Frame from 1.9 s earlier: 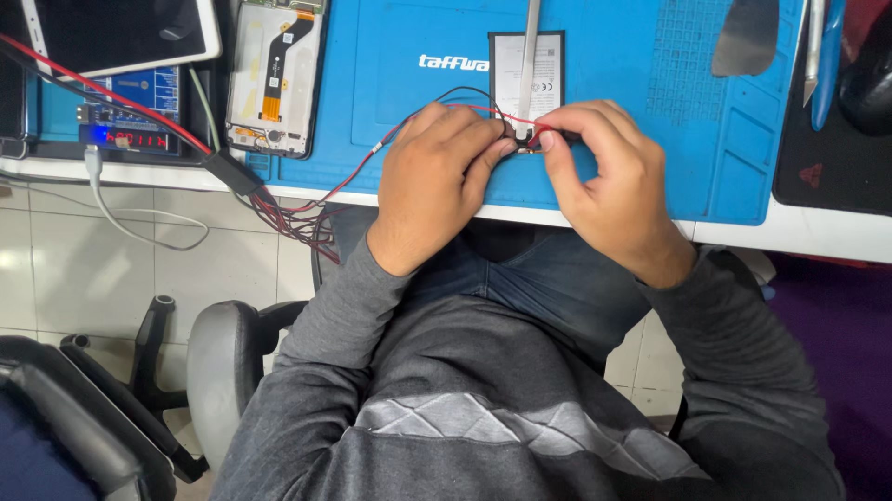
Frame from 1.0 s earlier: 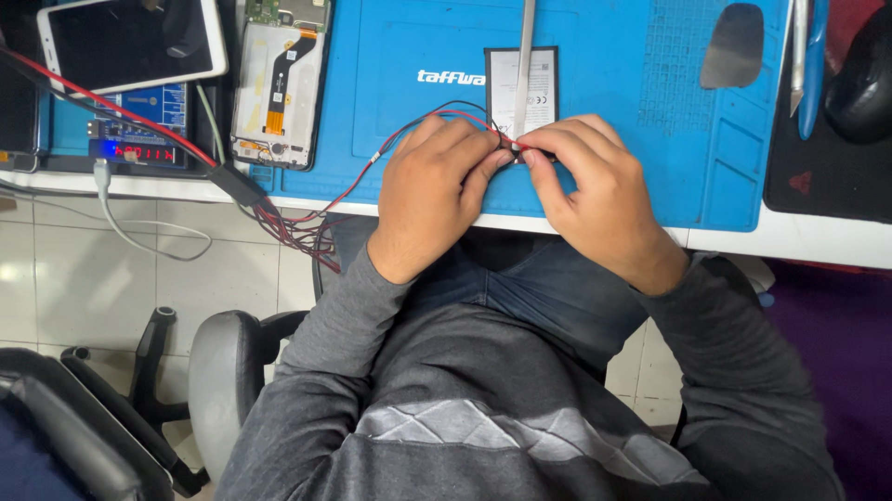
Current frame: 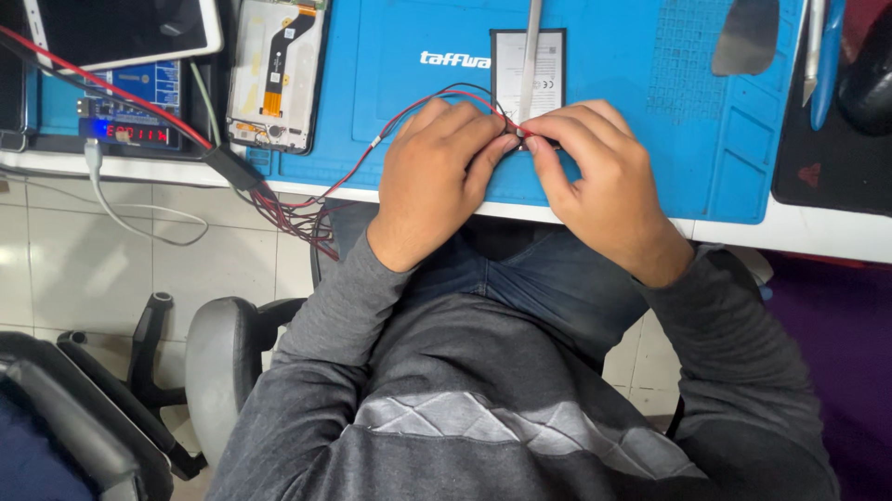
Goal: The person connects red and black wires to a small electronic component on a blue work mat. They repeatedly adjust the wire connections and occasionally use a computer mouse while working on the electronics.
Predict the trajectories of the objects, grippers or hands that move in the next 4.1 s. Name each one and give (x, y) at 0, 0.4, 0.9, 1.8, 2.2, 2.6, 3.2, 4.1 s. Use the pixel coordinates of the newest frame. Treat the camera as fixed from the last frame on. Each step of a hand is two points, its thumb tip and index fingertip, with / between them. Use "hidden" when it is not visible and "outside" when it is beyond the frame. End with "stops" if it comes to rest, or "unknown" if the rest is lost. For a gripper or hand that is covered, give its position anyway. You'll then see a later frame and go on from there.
black computer mouse: (870, 84) (870, 84) (870, 84) (870, 84) outside outside outside outside
right hand: (531, 140)/(531, 127) (530, 139)/(530, 120) (533, 140)/(529, 111) outside (862, 90)/outside (886, 64)/outside (865, 128)/outside (879, 116)/outside

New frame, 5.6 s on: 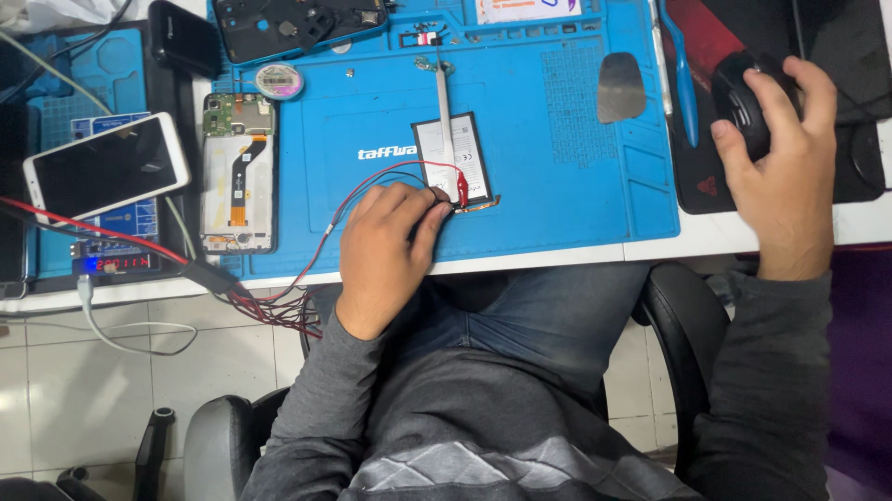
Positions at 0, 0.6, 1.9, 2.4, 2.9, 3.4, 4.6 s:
red alligator clip lead: (463, 188) (463, 188) (465, 205) (479, 179) (456, 196) (448, 196) (490, 184)
right hand: (717, 128)/(750, 85) (708, 120)/(749, 73) (451, 192)/(467, 176) (473, 190)/(465, 169) (461, 200)/(456, 187) (463, 202)/(454, 190) (712, 118)/(738, 79)

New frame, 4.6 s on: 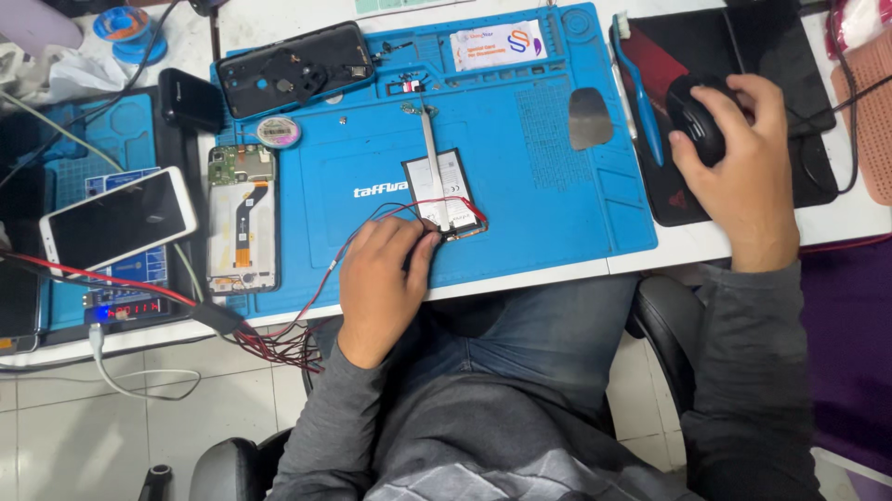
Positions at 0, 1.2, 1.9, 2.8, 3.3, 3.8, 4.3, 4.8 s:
red alligator clip lead: (475, 212) (475, 212) (475, 212) (475, 212) (475, 212) (475, 212) (464, 197) (445, 228)
left hand: (436, 239)/(428, 231) (428, 237)/(423, 234) (431, 237)/(423, 234) (426, 234)/(422, 228) (418, 227)/(415, 221) (430, 235)/(425, 229) stops
right hand: (675, 135)/(692, 100) (693, 140)/(706, 107) (685, 136)/(709, 103) (685, 133)/(709, 98) (697, 130)/(706, 120) (589, 189)/(592, 168) (460, 208)/(460, 193) (451, 221)/(447, 213)

